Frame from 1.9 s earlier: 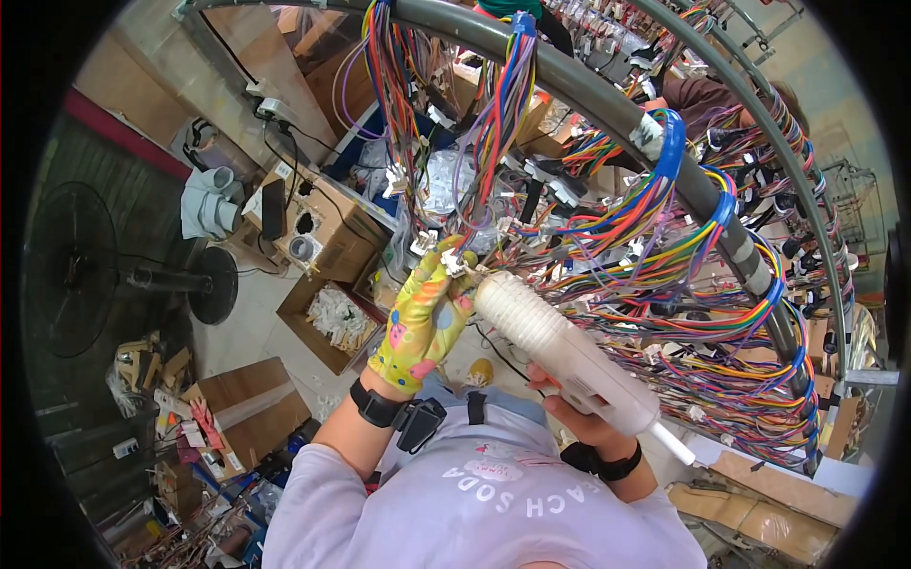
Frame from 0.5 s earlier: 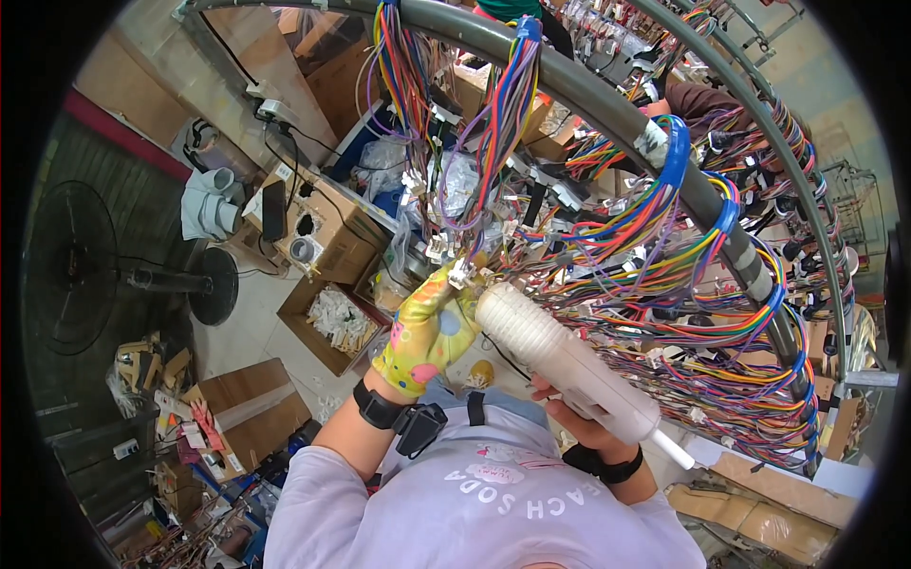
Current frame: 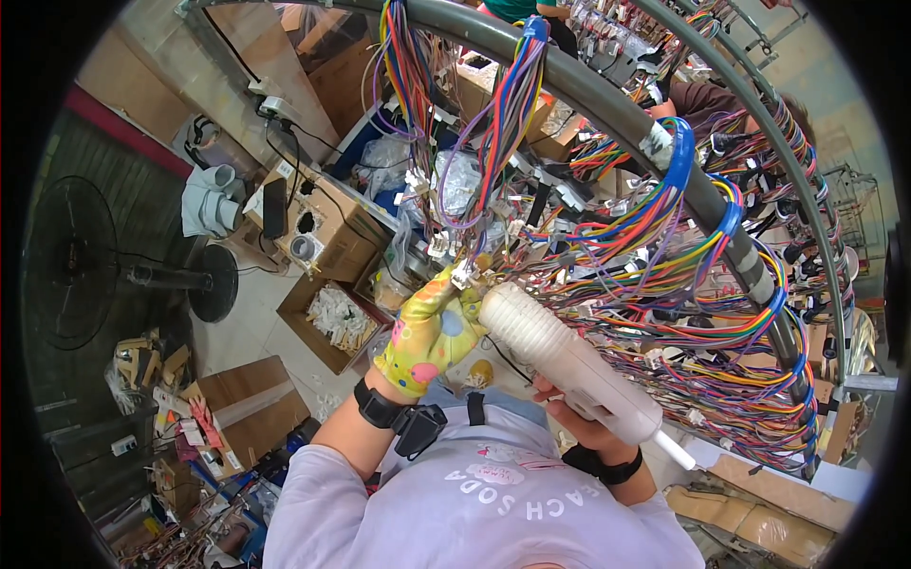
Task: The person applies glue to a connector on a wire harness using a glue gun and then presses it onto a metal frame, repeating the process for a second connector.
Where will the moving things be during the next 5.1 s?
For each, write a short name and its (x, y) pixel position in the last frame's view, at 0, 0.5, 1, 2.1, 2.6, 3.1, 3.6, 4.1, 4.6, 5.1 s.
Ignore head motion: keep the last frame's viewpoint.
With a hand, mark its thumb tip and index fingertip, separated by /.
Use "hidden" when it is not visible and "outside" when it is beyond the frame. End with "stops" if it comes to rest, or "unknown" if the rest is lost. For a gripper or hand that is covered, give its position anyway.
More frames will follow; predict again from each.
white hot glue gun: (571, 361) (571, 362) (571, 361) (579, 359) (581, 358) (576, 365) (575, 366) (579, 371) stops
left hand: (450, 273)/(484, 257) (445, 274)/(480, 259) (448, 275)/(483, 261) (444, 276)/(480, 263) (442, 282)/(476, 260) (468, 294)/(456, 260) (472, 294)/(451, 269) (474, 292)/(455, 270) stops

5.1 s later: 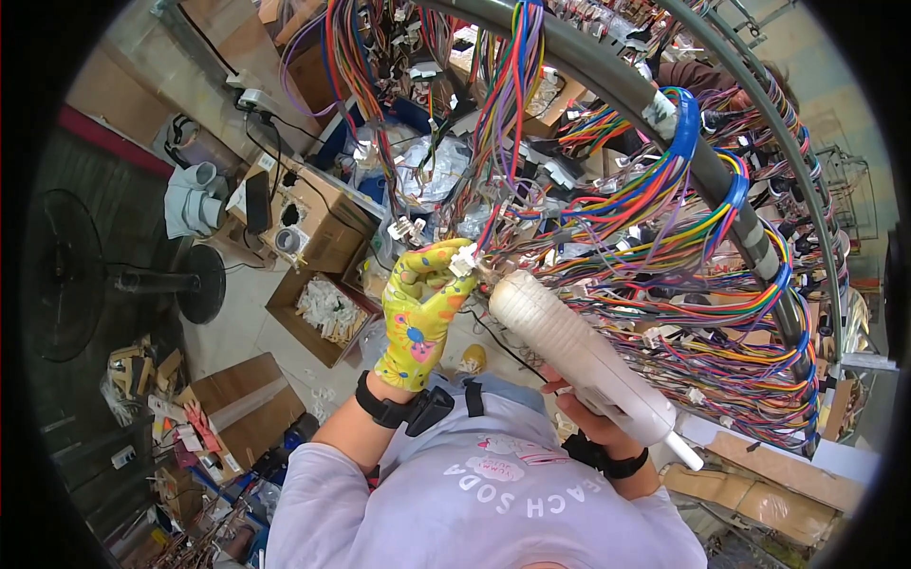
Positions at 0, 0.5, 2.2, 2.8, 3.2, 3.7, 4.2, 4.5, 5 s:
white hot glue gun: (582, 358) (579, 361) (593, 355) (609, 368) (599, 375) (544, 348) (506, 344) stops
small white connector with red wires: (464, 260) (469, 263) (466, 247) (465, 204) hidden hidden hidden hidden hidden
white rectangular connector with multicolored wires: (404, 230) (404, 230) (404, 230) (404, 230) (404, 230) (390, 268) (374, 309) (381, 315) (361, 313)
left hand: (467, 277)/(448, 259) (469, 282)/(453, 258) (457, 268)/(459, 229) (437, 268)/(438, 241) (401, 247)/(397, 238) (399, 276)/(402, 268) (381, 315)/(378, 299) (386, 320)/(385, 305) (368, 316)/(366, 303)
right hand: (558, 396)/(561, 364) (553, 405)/(559, 369) (562, 399)/(563, 369) (584, 415)/(588, 380) (569, 419)/(577, 385) (532, 399)/(532, 366) (522, 386)/(502, 362) (519, 388)/(495, 366) (508, 389)/(491, 351)

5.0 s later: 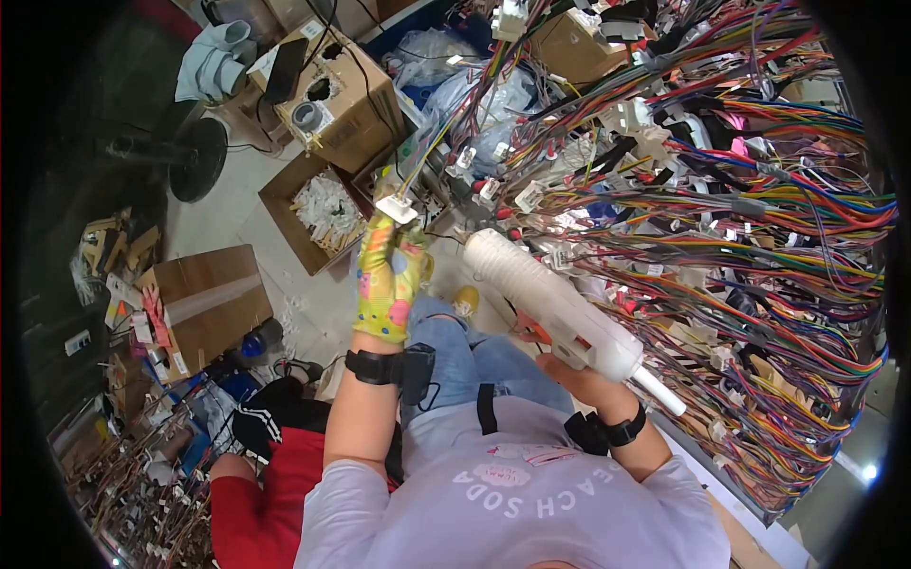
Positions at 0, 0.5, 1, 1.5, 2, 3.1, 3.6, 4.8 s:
white hot glue gun: (552, 303) (549, 305) (489, 322) (532, 301) (531, 291) stops
white rectangular connector with multicolored wires: (396, 209) (392, 215) (388, 228) (422, 214) (431, 217) stops
left hand: (387, 222)/(388, 205) (375, 227)/(382, 213) (371, 255)/(381, 231) (417, 226)/(416, 204) (428, 226)/(430, 204) (426, 224)/(430, 201) stops
right hand: (544, 364)/(542, 312) (536, 365)/(530, 329) (498, 364)/(487, 319) (519, 353)/(513, 321) (522, 342)/(509, 303) (519, 335)/(510, 295) (515, 330)/(507, 298) (513, 334)/(511, 317)

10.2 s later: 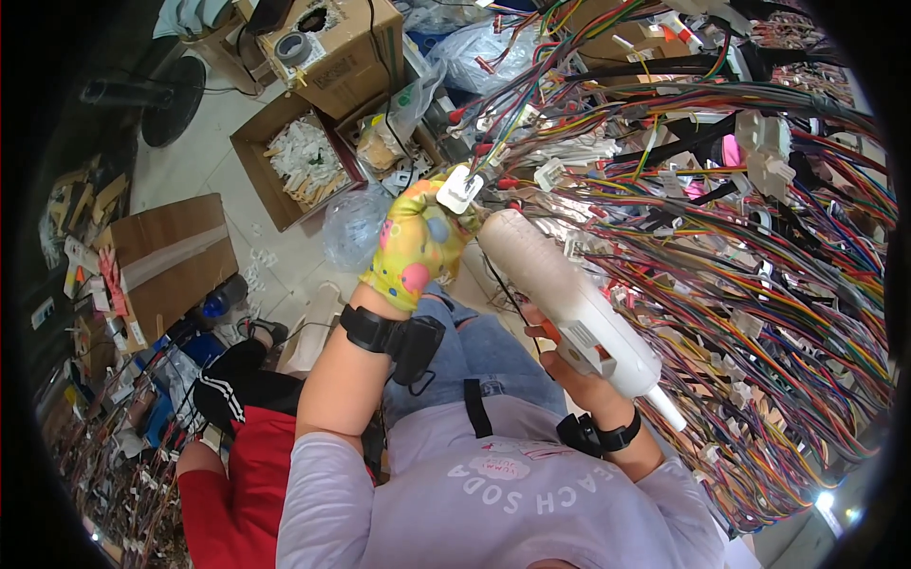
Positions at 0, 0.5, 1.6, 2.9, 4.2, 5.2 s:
white hot glue gun: (569, 302) (564, 295) (572, 289) (576, 284) (580, 300) (603, 313)
white rectangular connector with multicolored wires: (460, 189) (465, 189) (464, 192) (465, 190) (476, 157) (477, 95)
left hand: (433, 188)/(456, 173) (438, 173)/(463, 175) (433, 168)/(470, 169) (435, 176)/(466, 175) (457, 155)/(472, 134) (495, 135)/(502, 128)
right hand: (540, 357)/(544, 314) (538, 351)/(537, 310) (543, 342)/(543, 306) (549, 340)/(550, 299) (550, 351)/(551, 310) (575, 373)/(590, 317)

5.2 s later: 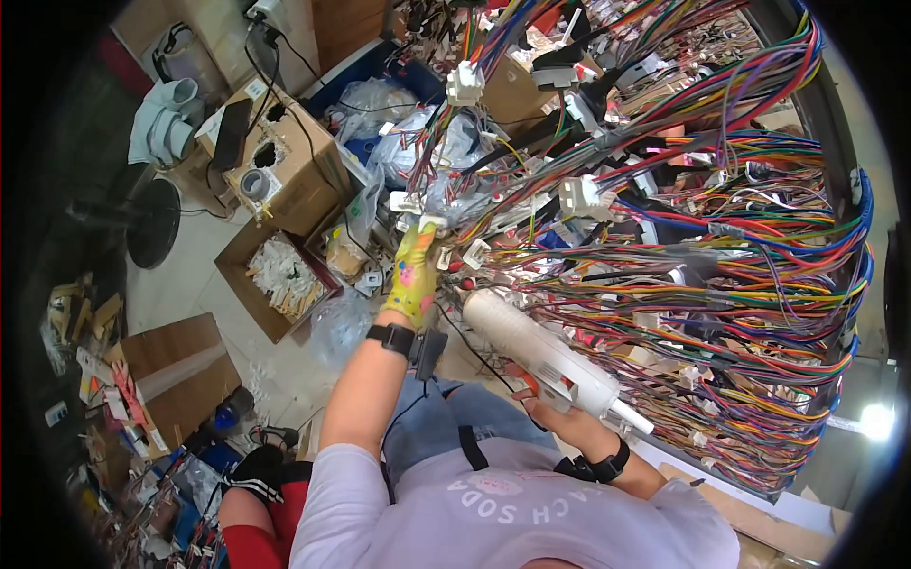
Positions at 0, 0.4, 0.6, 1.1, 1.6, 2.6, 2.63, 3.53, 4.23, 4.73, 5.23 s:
white hot glue gun: (541, 351) (531, 366) (540, 378) (470, 335) (467, 289) (474, 338) (478, 337) (462, 369) (509, 397) (538, 404) (533, 368)
white rectangular connector with multicolored wires: (431, 225) (389, 306) (386, 338) (405, 356) (402, 354) hidden hidden hidden (424, 327) (440, 303) (447, 310)
left hand: (428, 232)/(435, 223) (383, 320)/(384, 292) (377, 353)/(385, 317) (392, 370)/(404, 332) (393, 370)/(405, 334) (448, 362)/(454, 332) (446, 354)/(450, 326) (446, 385)/(452, 365) (411, 344)/(422, 323) (419, 306)/(434, 293) (436, 324)/(438, 302)
right hand: (531, 405)/(530, 357) (523, 419)/(520, 371) (529, 430)/(526, 385) (475, 386)/(482, 313) (461, 362)/(466, 292) (481, 400)/(480, 337) (482, 400)/(481, 339) (475, 420)/(467, 354) (511, 440)/(506, 402) (534, 446)/(532, 408) (531, 416)/(532, 378)

